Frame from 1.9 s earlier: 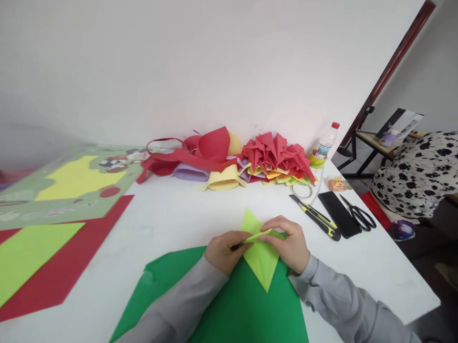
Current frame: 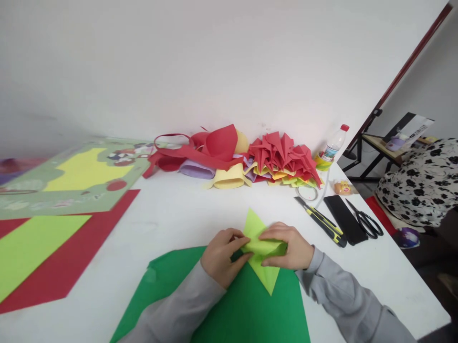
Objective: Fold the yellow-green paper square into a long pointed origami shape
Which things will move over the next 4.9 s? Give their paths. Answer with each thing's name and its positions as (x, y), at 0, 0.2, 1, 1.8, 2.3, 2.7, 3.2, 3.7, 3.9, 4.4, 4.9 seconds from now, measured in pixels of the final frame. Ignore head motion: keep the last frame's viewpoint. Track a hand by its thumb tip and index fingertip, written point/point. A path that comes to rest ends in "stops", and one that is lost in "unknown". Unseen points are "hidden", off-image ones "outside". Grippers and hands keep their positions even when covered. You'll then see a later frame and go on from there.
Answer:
folded yellow-green origami paper: (263, 251) (262, 251) (261, 251) (264, 248) (269, 244) (269, 244) (266, 244) stops
left hand: (248, 250)/(251, 242) (247, 250)/(247, 243) (241, 252)/(239, 251) (248, 244)/(241, 249) (262, 231)/(264, 232) (266, 226)/(267, 228) (265, 225)/(263, 228) (265, 226)/(264, 226) (265, 227)/(264, 229) stops
right hand: (259, 269)/(256, 242) (258, 266)/(254, 241) (264, 256)/(256, 246) (280, 221)/(271, 218) (282, 233)/(274, 230) (282, 233)/(274, 230) (279, 232)/(272, 231) (277, 229)/(273, 226) (273, 230)/(273, 224) (277, 235)/(271, 230) (272, 234)/(269, 230)

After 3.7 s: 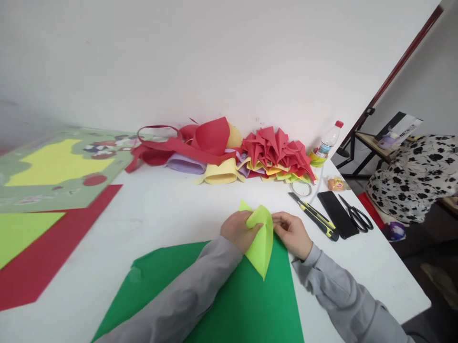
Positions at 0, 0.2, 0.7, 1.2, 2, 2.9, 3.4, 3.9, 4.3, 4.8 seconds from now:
folded yellow-green origami paper: (260, 240) (261, 240) (260, 240) (258, 241) (252, 243) (255, 245) (253, 248) (254, 245) stops
right hand: (270, 225)/(266, 222) (267, 226)/(267, 219) (270, 231)/(264, 226) (265, 229)/(262, 226) (254, 244)/(254, 230) (251, 214)/(248, 208) (253, 207)/(246, 208) (248, 209)/(239, 202) (249, 211)/(245, 212) (258, 200)/(245, 210)

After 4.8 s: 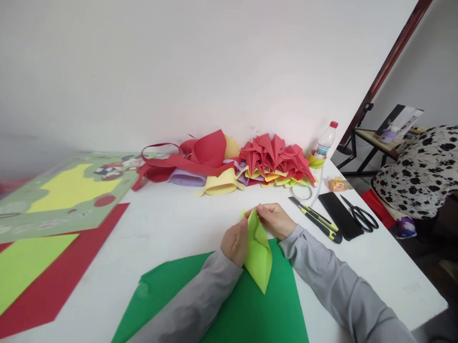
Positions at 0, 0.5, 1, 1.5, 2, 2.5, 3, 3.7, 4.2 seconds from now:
folded yellow-green origami paper: (258, 252) (259, 252) (260, 251) (261, 251) (256, 253) (253, 250) (253, 250) (257, 270) (262, 273)
left hand: (248, 216)/(259, 222) (248, 214)/(252, 233) (250, 214)/(255, 228) unknown
right hand: (256, 208)/(245, 218) (252, 214)/(243, 216) (249, 212)/(244, 213) (250, 210)/(244, 213) (247, 212)/(243, 209) (265, 224)/(259, 223) (266, 240)/(257, 232) (268, 238)/(258, 238) (273, 249)/(266, 244)

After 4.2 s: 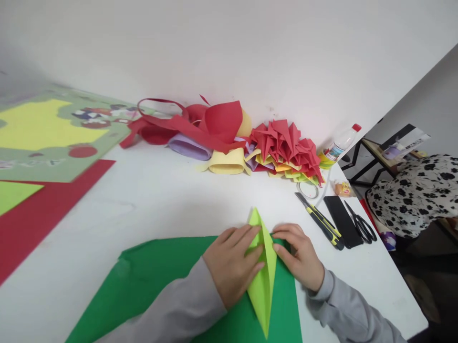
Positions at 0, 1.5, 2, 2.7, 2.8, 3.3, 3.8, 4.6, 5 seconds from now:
folded yellow-green origami paper: (263, 270) (257, 278) (253, 280) (250, 284) (251, 286) (250, 287) (252, 286) stops
left hand: (259, 259)/(263, 247) (235, 264)/(247, 254) (240, 265)/(247, 260) (239, 274)/(234, 281) (237, 274)/(234, 281) (240, 266)/(228, 277) (245, 266)/(253, 260) (253, 277)/(259, 244) (257, 281)/(261, 244)
right hand: (276, 245)/(270, 238) (274, 283)/(269, 273) (265, 281)/(271, 276) (256, 286)/(269, 278) (255, 286)/(271, 279) (259, 274)/(274, 278) (258, 275)/(262, 258) (261, 260)/(254, 238) (260, 256)/(254, 229)

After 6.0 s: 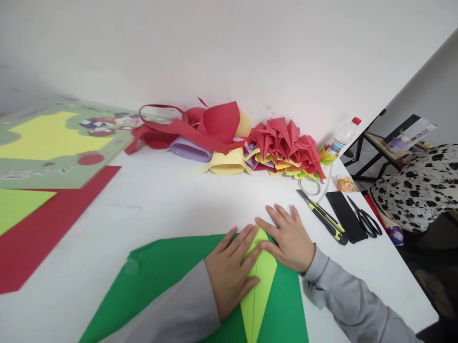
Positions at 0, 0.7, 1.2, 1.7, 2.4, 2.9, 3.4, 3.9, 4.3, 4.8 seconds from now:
folded yellow-green origami paper: (259, 281) (259, 278) (259, 279) (257, 277) (245, 296) (244, 300) (248, 301) (248, 302) (247, 301) (243, 301)
left hand: (262, 278)/(266, 243) (263, 277)/(267, 243) (254, 271)/(268, 244) (251, 256)/(257, 228) (252, 244)/(250, 245) (250, 246)/(246, 252) (253, 243)/(247, 254) (255, 244)/(246, 259) (251, 246)/(246, 259) (253, 246)/(249, 256)
right hand: (259, 244)/(255, 218) (261, 240)/(260, 214) (260, 240)/(259, 217) (257, 244)/(258, 230) (251, 255)/(252, 263) (245, 254)/(252, 265) (245, 257)/(253, 266) (244, 259)/(252, 267) (246, 256)/(255, 265) (250, 253)/(254, 264)

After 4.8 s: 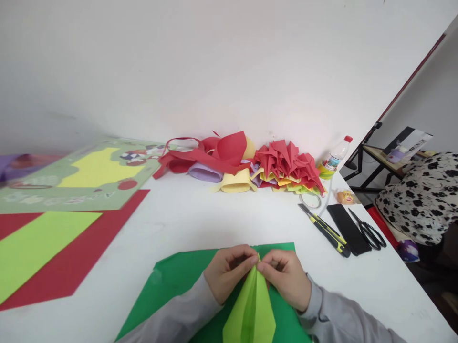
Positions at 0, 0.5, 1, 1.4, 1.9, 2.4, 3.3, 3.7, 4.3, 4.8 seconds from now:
folded yellow-green origami paper: (251, 309) (252, 307) (251, 309) (254, 315) (255, 317) (256, 316) (257, 318) (259, 318) (259, 318) (262, 305)
left hand: (259, 256)/(256, 268) (261, 258)/(256, 267) (261, 279)/(251, 277) (266, 284)/(254, 292) (265, 287)/(254, 294) (265, 286)/(257, 296) (264, 287)/(255, 297) (268, 285)/(260, 296) (269, 283)/(260, 298) (269, 274)/(258, 286)
right hand: (256, 262)/(260, 275) (254, 264)/(260, 275) (250, 267)/(257, 274) (254, 265)/(256, 273) (250, 268)/(256, 273) (252, 267)/(256, 273) (249, 268)/(255, 273) (250, 266)/(255, 272) (248, 265)/(256, 274) (262, 242)/(268, 251)

